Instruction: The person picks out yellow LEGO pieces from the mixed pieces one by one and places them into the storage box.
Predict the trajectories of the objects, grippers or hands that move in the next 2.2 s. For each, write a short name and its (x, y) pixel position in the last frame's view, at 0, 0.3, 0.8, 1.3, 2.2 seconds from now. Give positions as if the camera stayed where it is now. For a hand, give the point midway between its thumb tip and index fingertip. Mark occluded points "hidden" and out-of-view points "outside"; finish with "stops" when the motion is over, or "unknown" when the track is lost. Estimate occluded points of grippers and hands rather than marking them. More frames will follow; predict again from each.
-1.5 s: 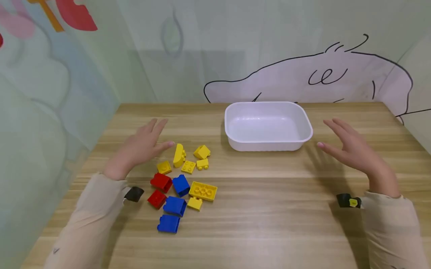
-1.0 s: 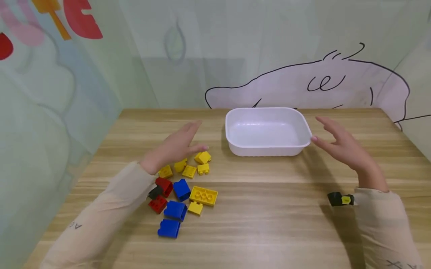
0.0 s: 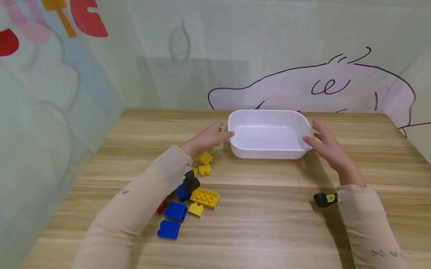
left hand: (220, 128) (227, 130) (226, 130) (227, 133) (229, 139)
right hand: (300, 128) (301, 126) (298, 129) (299, 133) (302, 140)

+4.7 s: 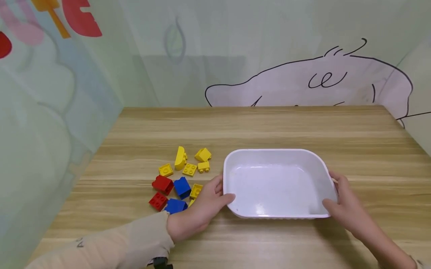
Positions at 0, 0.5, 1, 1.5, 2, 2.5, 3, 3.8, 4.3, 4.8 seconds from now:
yellow curved LEGO brick: (181, 158) (181, 158) (181, 158) (181, 158) (181, 158) (181, 158) (183, 158) (182, 157) (184, 154) (188, 153)
left hand: (223, 182) (222, 182) (219, 177) (210, 158) (192, 150) (182, 155) (181, 159) (177, 160) (179, 155) (183, 152)

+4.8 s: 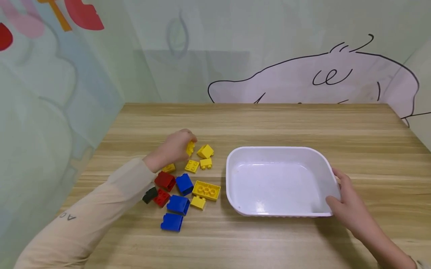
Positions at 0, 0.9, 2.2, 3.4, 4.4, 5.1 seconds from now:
yellow curved LEGO brick: (191, 149) (210, 141) (271, 150) hidden (308, 179) (309, 177)
left hand: (185, 149) (205, 144) (261, 151) (299, 177) (297, 183) (299, 182)

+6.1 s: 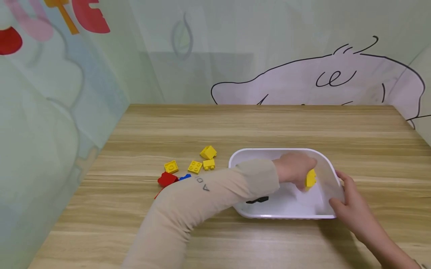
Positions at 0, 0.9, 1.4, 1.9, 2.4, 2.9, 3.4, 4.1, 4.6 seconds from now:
left hand: (296, 180) (286, 181) (284, 173) (279, 163) (264, 156) (254, 153) unknown

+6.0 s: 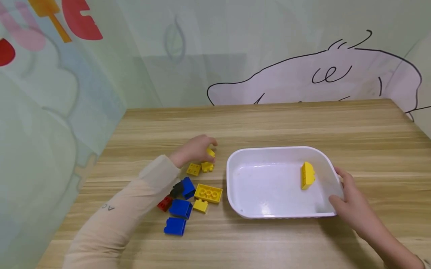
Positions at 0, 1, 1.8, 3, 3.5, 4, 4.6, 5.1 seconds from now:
yellow square LEGO brick: (210, 154) (211, 153) (212, 153) (218, 146) (229, 135) (242, 135) (260, 140) (271, 148)
left hand: (209, 152) (207, 154) (207, 153) (212, 147) (222, 137) (234, 136) (252, 143) (261, 150)

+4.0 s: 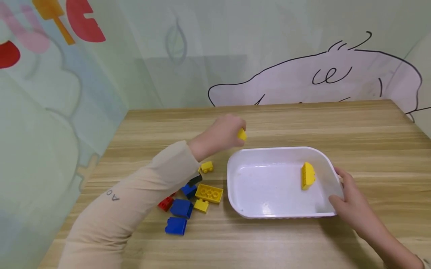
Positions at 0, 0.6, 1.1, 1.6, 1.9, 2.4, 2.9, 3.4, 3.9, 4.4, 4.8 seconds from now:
yellow square LEGO brick: (242, 135) (260, 140) (270, 148) (277, 153) (281, 157) (291, 165) (298, 174) (297, 175) (298, 178) stops
left hand: (235, 136) (252, 143) (261, 151) (267, 155) (271, 159) (281, 165) (287, 174) (286, 175) (289, 177) stops

